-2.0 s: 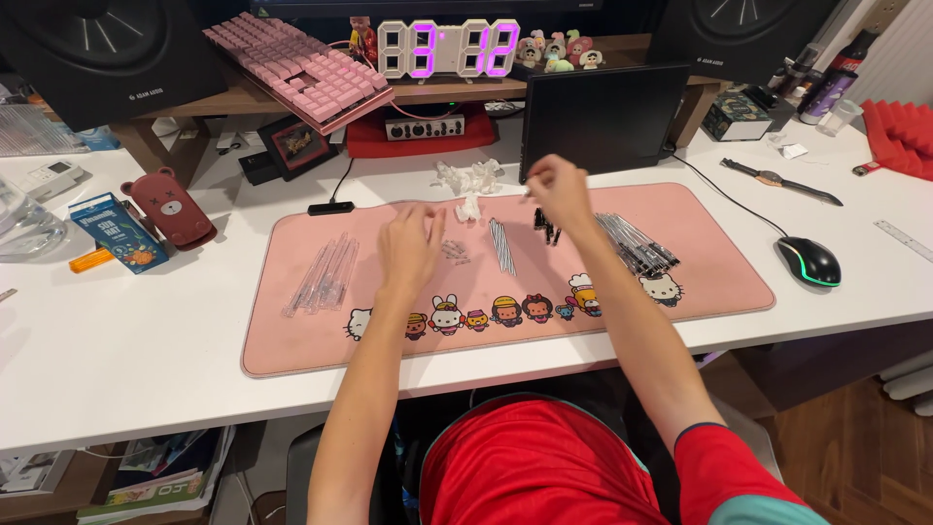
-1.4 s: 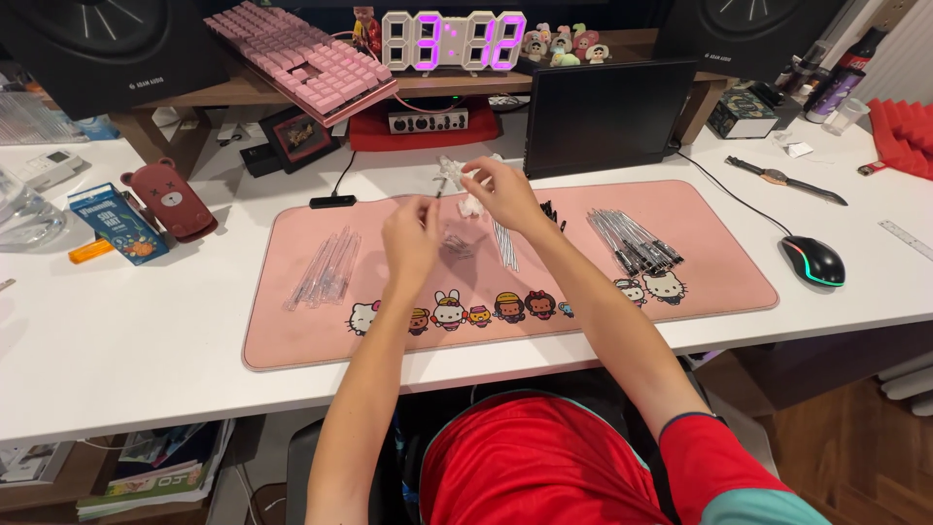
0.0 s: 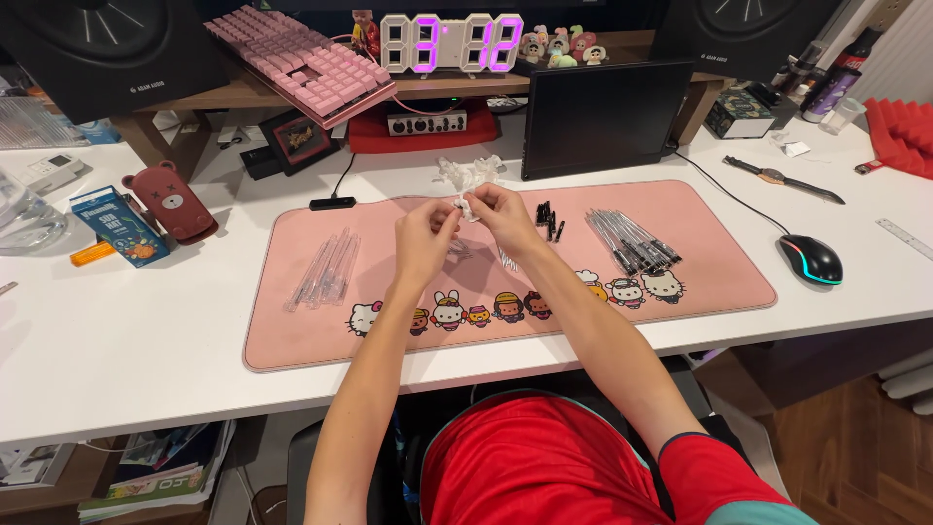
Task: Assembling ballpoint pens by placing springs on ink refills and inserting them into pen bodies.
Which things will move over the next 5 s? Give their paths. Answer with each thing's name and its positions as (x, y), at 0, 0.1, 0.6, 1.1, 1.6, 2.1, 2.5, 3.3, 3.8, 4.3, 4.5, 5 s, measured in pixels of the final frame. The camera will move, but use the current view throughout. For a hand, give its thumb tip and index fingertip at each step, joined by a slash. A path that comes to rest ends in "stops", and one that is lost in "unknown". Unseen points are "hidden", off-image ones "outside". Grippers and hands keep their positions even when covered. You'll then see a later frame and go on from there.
left hand: (459, 214)/(459, 216) (460, 214)/(460, 215) (458, 214)/(458, 215) (451, 204)/(447, 196) (434, 189)/(441, 182) (461, 204)/(438, 202) (461, 204)/(470, 226) (458, 207)/(466, 224) (462, 212)/(455, 216) stops

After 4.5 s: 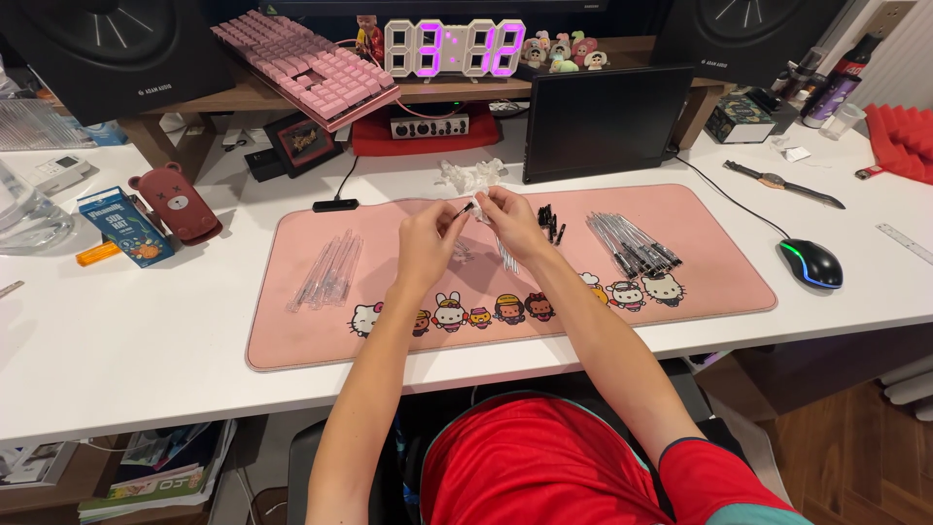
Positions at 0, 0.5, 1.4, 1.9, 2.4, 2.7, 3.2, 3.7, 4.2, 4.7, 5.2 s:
left hand: (466, 216)/(458, 221) (463, 214)/(456, 220) (464, 217)/(460, 224) (462, 208)/(468, 226) (463, 213)/(455, 219) (461, 209)/(453, 218) (463, 207)/(460, 224) (456, 197)/(455, 203) (465, 211)/(462, 206) (446, 193)/(441, 189) (453, 201)/(449, 194)
right hand: (478, 196)/(472, 195) (478, 197)/(471, 196) (476, 198)/(474, 194) (476, 195)/(475, 194) (475, 195)/(472, 198) (475, 195)/(476, 203) (466, 201)/(464, 198) (465, 213)/(461, 213) (451, 226)/(451, 222) (471, 200)/(470, 193) (451, 219)/(447, 215)

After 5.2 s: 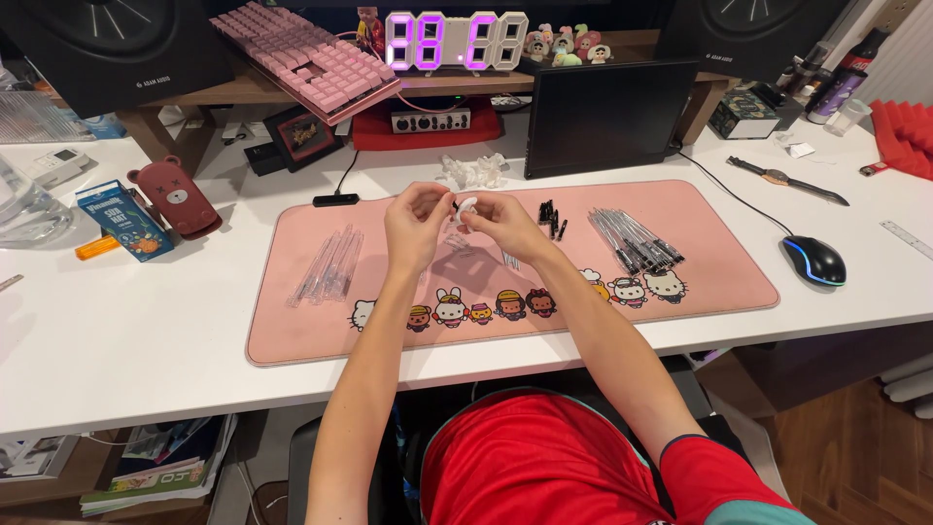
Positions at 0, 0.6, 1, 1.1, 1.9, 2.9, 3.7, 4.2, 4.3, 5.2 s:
small crumpled white tissue: (466, 209) (482, 186) (483, 184) (464, 193) stops
black pen cap: (453, 209) (442, 193) (441, 195) (442, 198) (460, 200) (490, 208) (497, 186) (501, 182) stops
clear pen with ink refill: (423, 259) (423, 259) (423, 259) (423, 259) hidden (428, 216) (473, 214) stops
left hand: (453, 196)/(449, 189) (430, 184)/(422, 178) (427, 184)/(421, 182) (430, 187)/(423, 184) (446, 196)/(446, 201) (426, 225)/(415, 227) (469, 222)/(477, 224) (473, 223)/(478, 223) stops
right hand: (452, 214)/(448, 210) (475, 192)/(472, 187) (491, 196)/(500, 171) (488, 198)/(501, 170) (462, 209)/(453, 191) (486, 186)/(483, 177) (509, 169)/(507, 162) (512, 168)/(510, 161) stops

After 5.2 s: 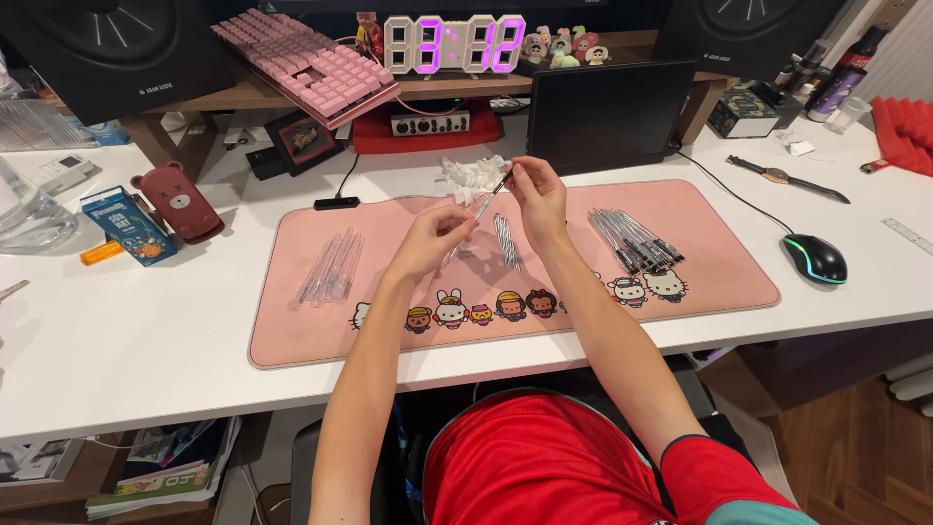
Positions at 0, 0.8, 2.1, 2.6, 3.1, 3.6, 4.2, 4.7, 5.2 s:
black pen cap: (504, 179) (486, 191) (483, 191) (478, 185) stops
right hand: (516, 167)/(513, 158) (490, 182)/(489, 175) (490, 182)/(483, 177) (468, 198)/(476, 170) (477, 193)/(491, 158) (473, 195)/(488, 165) (478, 193)/(493, 161) (476, 193)/(489, 163) (476, 193)/(487, 168)

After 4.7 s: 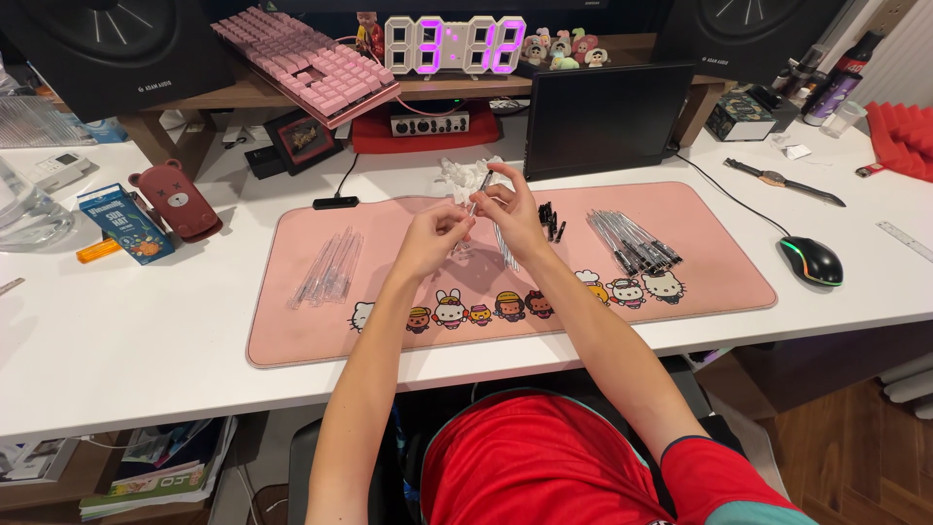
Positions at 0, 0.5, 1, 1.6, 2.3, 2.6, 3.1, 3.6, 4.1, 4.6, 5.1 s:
black pen cap: (485, 181) (484, 184) (506, 177) (484, 183) (446, 244) (451, 211) (448, 192) stops
clear pen with ink refill: (468, 216) (468, 217) (479, 204) (454, 180) (462, 217) (476, 194) (474, 187) (476, 197) (473, 200) (474, 185) (477, 188)
left hand: (475, 223)/(476, 221) (473, 222)/(474, 220) (437, 187)/(470, 205) (418, 178)/(436, 177) (463, 207)/(474, 218) (446, 193)/(465, 190) (433, 188)/(449, 183) (458, 207)/(466, 202) (459, 209)/(463, 202) (430, 182)/(462, 175) (430, 182)/(461, 184)
right hand: (476, 194)/(489, 164) (476, 194)/(487, 168) (495, 182)/(510, 161) (498, 177)/(498, 180) (477, 190)/(465, 187) (499, 177)/(490, 181) (493, 179)/(488, 184) (486, 184)/(486, 190) (485, 184)/(487, 192) (496, 176)/(493, 187) (498, 176)/(497, 186)

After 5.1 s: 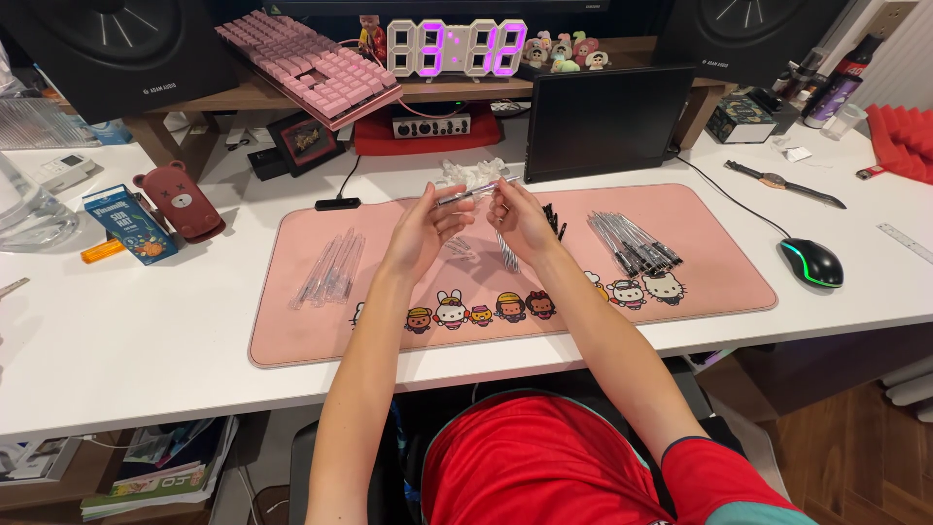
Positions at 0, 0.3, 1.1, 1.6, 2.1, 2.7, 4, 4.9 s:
black pen cap: (450, 198) (466, 210) (460, 209) (458, 209) (418, 184) (475, 195) hidden hidden
clear pen with ink refill: (478, 190) (486, 194) (483, 196) (480, 196) (447, 188) (460, 221) hidden hidden
left hand: (431, 184)/(462, 186) (462, 209)/(470, 201) (456, 207)/(462, 202) (456, 207)/(462, 200) (437, 191)/(436, 178) (463, 207)/(471, 195) (347, 228)/(354, 209) (488, 282)/(495, 282)
right hand: (499, 178)/(498, 188) (497, 180)/(493, 188) (493, 183)/(493, 193) (493, 182)/(493, 192) (489, 189)/(488, 192) (488, 182)/(468, 190) (491, 214)/(499, 167) (523, 284)/(526, 282)

